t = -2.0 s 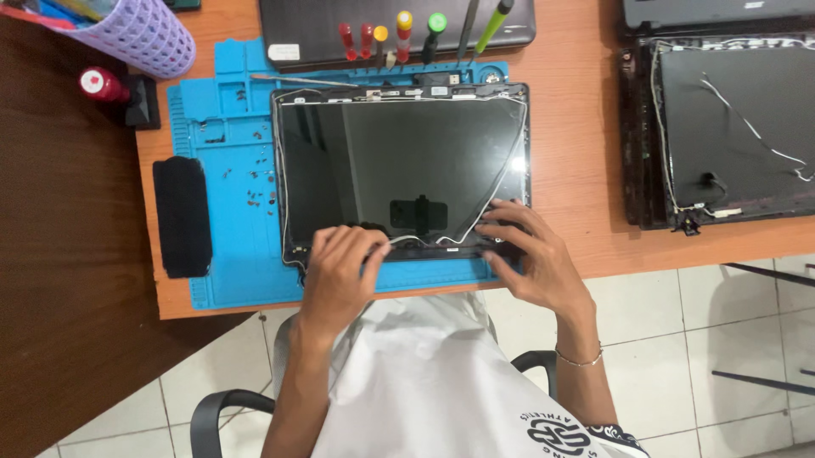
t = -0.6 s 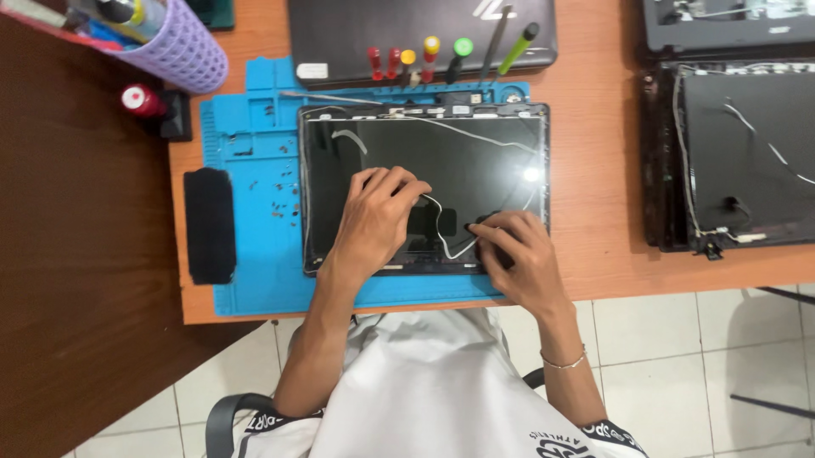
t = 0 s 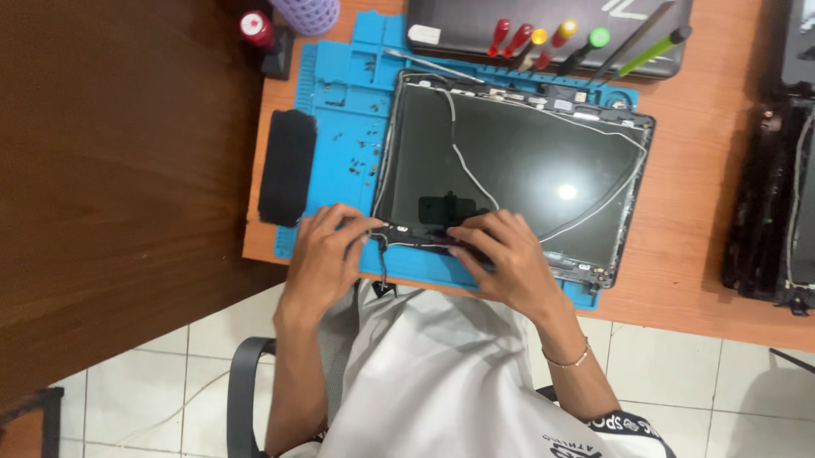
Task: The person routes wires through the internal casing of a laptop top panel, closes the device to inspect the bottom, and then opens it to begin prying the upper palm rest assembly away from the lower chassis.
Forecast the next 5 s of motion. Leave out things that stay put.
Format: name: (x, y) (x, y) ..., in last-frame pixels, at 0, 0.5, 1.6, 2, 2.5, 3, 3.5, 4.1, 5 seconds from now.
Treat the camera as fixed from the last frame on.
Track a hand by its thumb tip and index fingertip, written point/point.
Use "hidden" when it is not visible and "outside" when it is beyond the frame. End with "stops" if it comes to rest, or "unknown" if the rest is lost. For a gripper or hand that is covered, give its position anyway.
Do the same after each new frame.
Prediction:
white antenna wire: (522, 235) (522, 235) (522, 235) (522, 235) (522, 235) (522, 235) (519, 223) (569, 251) (569, 251)
left hand: (364, 239)/(378, 224) (385, 227)/(380, 227) (486, 244)/(469, 234) (535, 241)/(524, 229) (536, 224)/(534, 220) (436, 157)/(461, 151) (438, 177)/(465, 166) (455, 213)/(459, 209) (428, 214)/(454, 175)
right hand: (456, 252)/(455, 232) (408, 279)/(402, 264) (588, 210)/(590, 204) (568, 189)/(576, 197) (563, 190)/(575, 187) (471, 235)/(492, 217) (508, 227)/(511, 222) (538, 223)/(544, 227) (602, 252)/(630, 246)

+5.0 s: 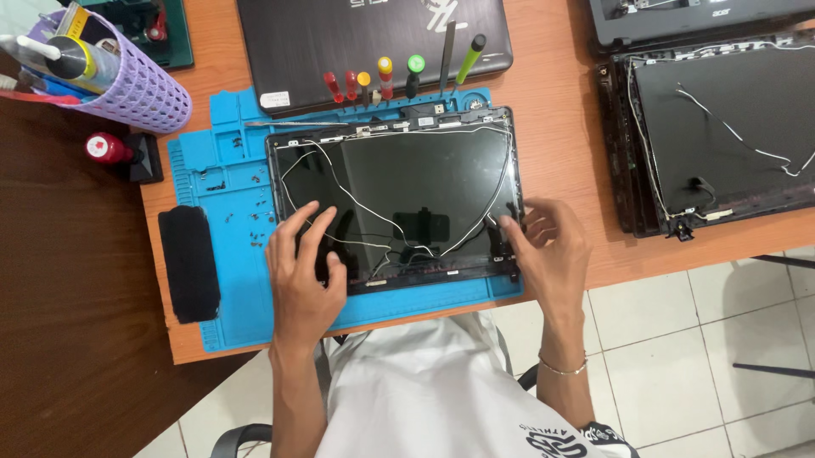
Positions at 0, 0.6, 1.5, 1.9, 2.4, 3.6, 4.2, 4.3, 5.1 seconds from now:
black laptop screen panel: (396, 198) (392, 204) (399, 217) (400, 222) (400, 214) (455, 214) (719, 45) (759, 6) outside
white antenna wire: (433, 254) (433, 254) (423, 273) (432, 278) (437, 263) (589, 400) outside outside outside
left hand: (331, 256)/(332, 213) (288, 262)/(279, 248) (289, 266)/(283, 257) (285, 249)/(287, 263) (270, 242)/(285, 253) (162, 219)/(183, 201) (438, 42)/(423, 56) (492, 24)/(475, 39) outside
right hand: (502, 220)/(524, 204) (491, 214)/(503, 196) (523, 199)/(526, 176) (525, 209)/(529, 184) (522, 196)/(514, 175) (688, 238)/(652, 205) outside outside outside

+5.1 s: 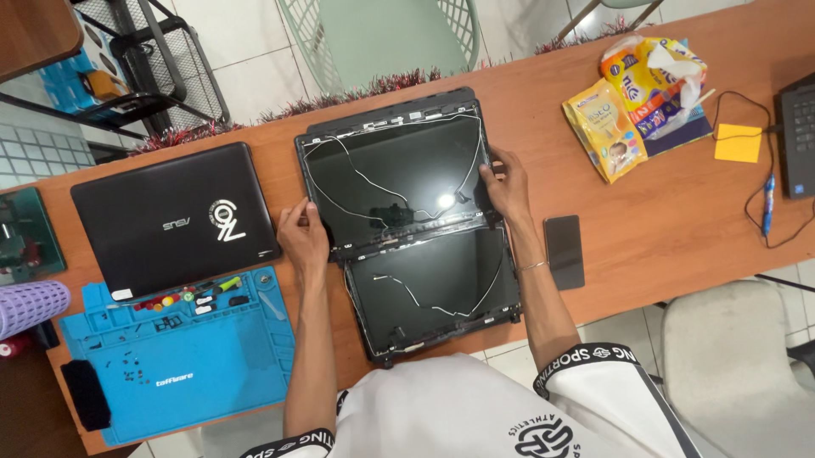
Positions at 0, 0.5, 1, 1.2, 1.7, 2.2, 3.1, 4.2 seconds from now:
black laptop screen panel: (399, 182) (399, 159) (400, 157) (401, 157) (400, 156) (400, 156) (404, 149) (404, 149)
white antenna wire: (430, 216) (429, 193) (430, 189) (428, 194) (427, 195) (426, 193) (431, 180) (431, 180)
left hand: (310, 203)/(307, 197) (315, 181)/(311, 173) (317, 181)/(314, 176) (320, 183)/(316, 180) (307, 175)/(323, 171) (309, 171)/(332, 168) (290, 202)/(306, 217) (79, 317)/(81, 310)
right hand: (482, 167)/(488, 145) (480, 146)/(485, 125) (481, 144)/(485, 122) (482, 145)/(486, 123) (495, 123)/(485, 117) (493, 125)/(480, 117) (485, 149)/(480, 159) (247, 236)/(250, 216)

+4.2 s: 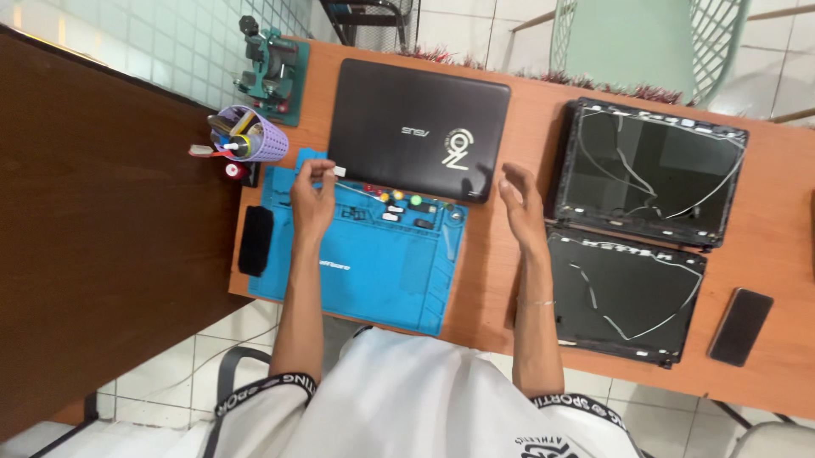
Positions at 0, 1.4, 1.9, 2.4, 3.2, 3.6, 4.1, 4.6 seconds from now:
ASUS laptop: (416, 131) (413, 122) (411, 113) (397, 182) (392, 298) (404, 324) (407, 315) (400, 298)
left hand: (331, 171)/(333, 166) (343, 125)/(335, 113) (318, 100)/(310, 81) (259, 172)/(291, 152) (260, 306)/(277, 242) (302, 322)/(296, 284) (311, 318)/(305, 285) (280, 275)/(304, 263)
right hand: (503, 183)/(507, 166) (486, 156)/(499, 131) (530, 146)/(526, 125) (567, 202)/(532, 203) (505, 343)/(523, 278) (496, 347)/(529, 299) (524, 319)/(506, 296) (525, 307)/(495, 305)

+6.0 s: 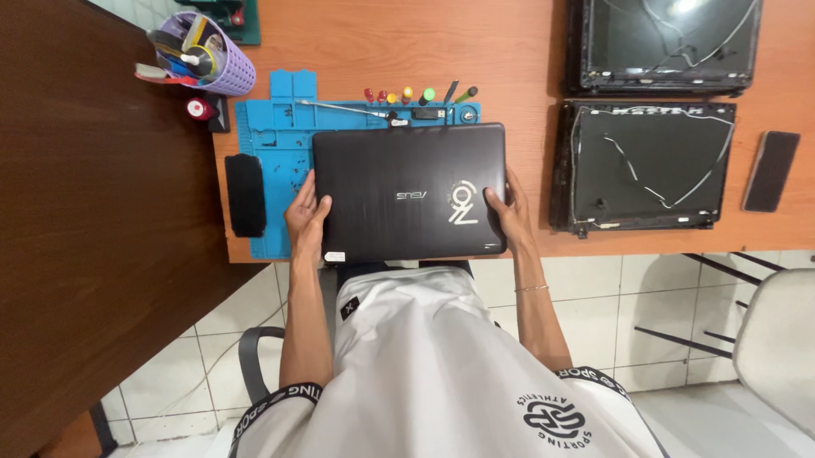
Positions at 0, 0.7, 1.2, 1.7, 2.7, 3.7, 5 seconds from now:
ASUS laptop: (410, 192) (420, 189) (429, 186) (427, 192) (423, 186) (433, 189) (442, 182)
left hand: (333, 197)/(313, 173) (337, 191)/(323, 164) (306, 196)/(304, 177) (420, 264)/(415, 215) (421, 253)/(417, 229) (426, 251)/(423, 231) (461, 133)/(433, 124)
right hand: (485, 192)/(503, 164) (493, 183)/(506, 157) (503, 182)/(515, 163) (502, 196)/(517, 170) (515, 190)/(516, 167) (504, 222)/(516, 193) (497, 221)/(526, 192)

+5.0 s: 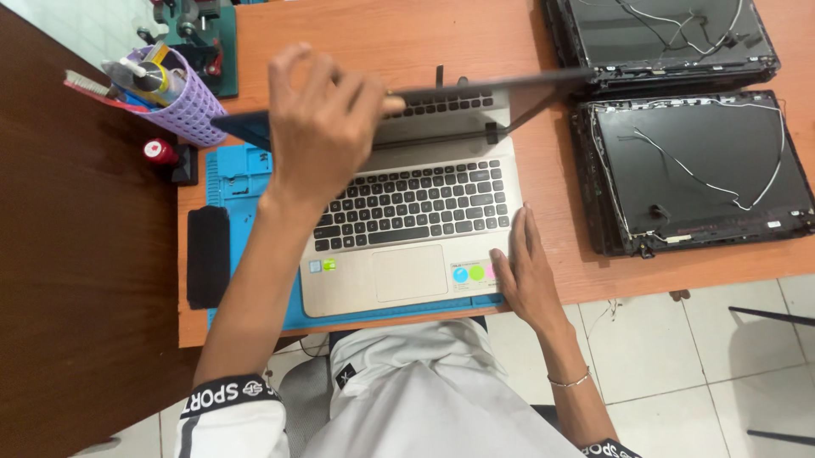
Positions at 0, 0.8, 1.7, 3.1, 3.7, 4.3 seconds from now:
left hand: (404, 100)/(368, 98) (381, 48)/(359, 45) (335, 197)/(295, 189) (372, 56)/(370, 4) (379, 79)/(371, 21) (308, 239)/(290, 226)
right hand: (496, 252)/(524, 209) (496, 248)/(524, 207) (500, 180)/(515, 160) (475, 197)/(514, 163) (476, 197)/(516, 164) (495, 193)/(507, 169)

